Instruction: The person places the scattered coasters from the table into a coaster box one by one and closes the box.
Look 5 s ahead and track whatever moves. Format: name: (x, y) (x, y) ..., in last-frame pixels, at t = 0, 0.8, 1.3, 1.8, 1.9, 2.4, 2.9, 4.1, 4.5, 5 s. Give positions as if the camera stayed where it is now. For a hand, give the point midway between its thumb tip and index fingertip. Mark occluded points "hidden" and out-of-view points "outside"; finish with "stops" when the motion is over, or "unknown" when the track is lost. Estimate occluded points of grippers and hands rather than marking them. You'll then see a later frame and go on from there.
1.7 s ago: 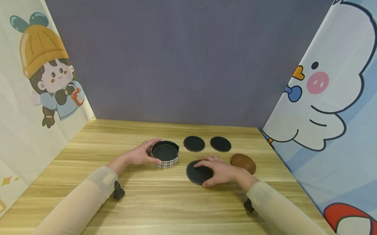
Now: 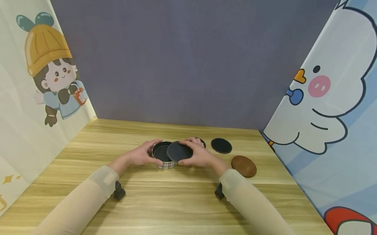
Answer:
black round coaster: (180, 151) (170, 150) (167, 150) stops
right hand: (179, 152) (170, 150) (168, 151) (167, 152) (167, 152) (167, 152) (167, 153) (183, 154) (196, 153) (202, 152)

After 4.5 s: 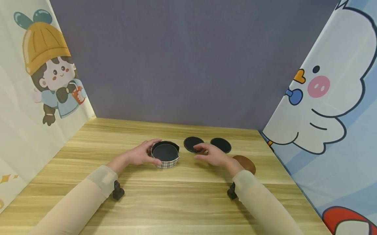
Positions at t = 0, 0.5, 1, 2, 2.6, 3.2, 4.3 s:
black round coaster: (194, 144) (194, 144) (194, 144) (194, 150) (194, 162) (194, 176) (194, 178)
right hand: (195, 153) (201, 152) (195, 146) (194, 155) (194, 170) (194, 185) (196, 187)

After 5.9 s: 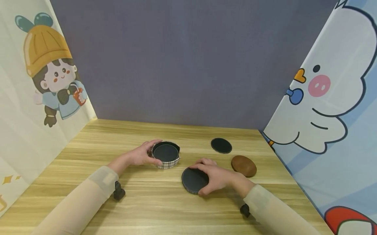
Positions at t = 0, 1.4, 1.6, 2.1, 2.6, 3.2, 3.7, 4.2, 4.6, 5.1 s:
black round coaster: (195, 180) (187, 154) (184, 152) (177, 150) (172, 150) (167, 151) stops
right hand: (195, 182) (186, 154) (183, 153) (176, 151) (172, 151) (166, 152) (166, 155) (166, 156) (170, 154) (191, 149)

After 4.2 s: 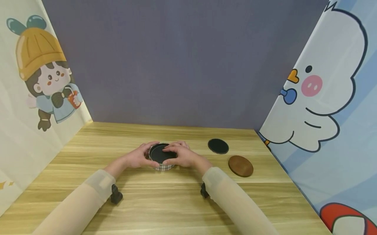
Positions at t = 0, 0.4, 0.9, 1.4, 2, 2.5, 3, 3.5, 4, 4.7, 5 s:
black round coaster: (218, 146) (218, 146) (218, 146) (218, 146) (218, 146) (213, 149) (204, 157) (198, 169) (197, 171) (196, 174) (196, 175)
right hand: (163, 158) (167, 156) (188, 150) (210, 147) (217, 149) (212, 154) (204, 164) (196, 177) (195, 178) stops

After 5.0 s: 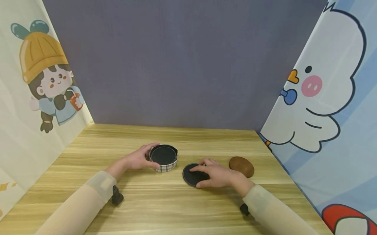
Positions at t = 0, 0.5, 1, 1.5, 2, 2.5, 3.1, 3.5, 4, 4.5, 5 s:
black round coaster: (196, 176) (195, 175) (196, 176) (195, 167) (192, 163) (185, 158) (176, 155) (172, 154) (167, 153) stops
right hand: (194, 180) (194, 179) (195, 178) (194, 169) (191, 165) (183, 159) (175, 157) (172, 156) (166, 155) (164, 155) (164, 157)

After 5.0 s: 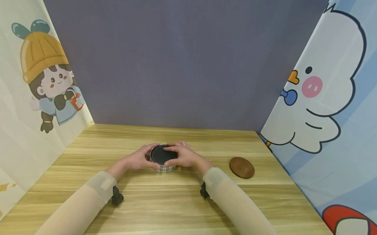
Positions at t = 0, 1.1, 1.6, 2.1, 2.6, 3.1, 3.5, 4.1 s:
right hand: (164, 157) (169, 156) (189, 159) (213, 163) (233, 165) (240, 169) stops

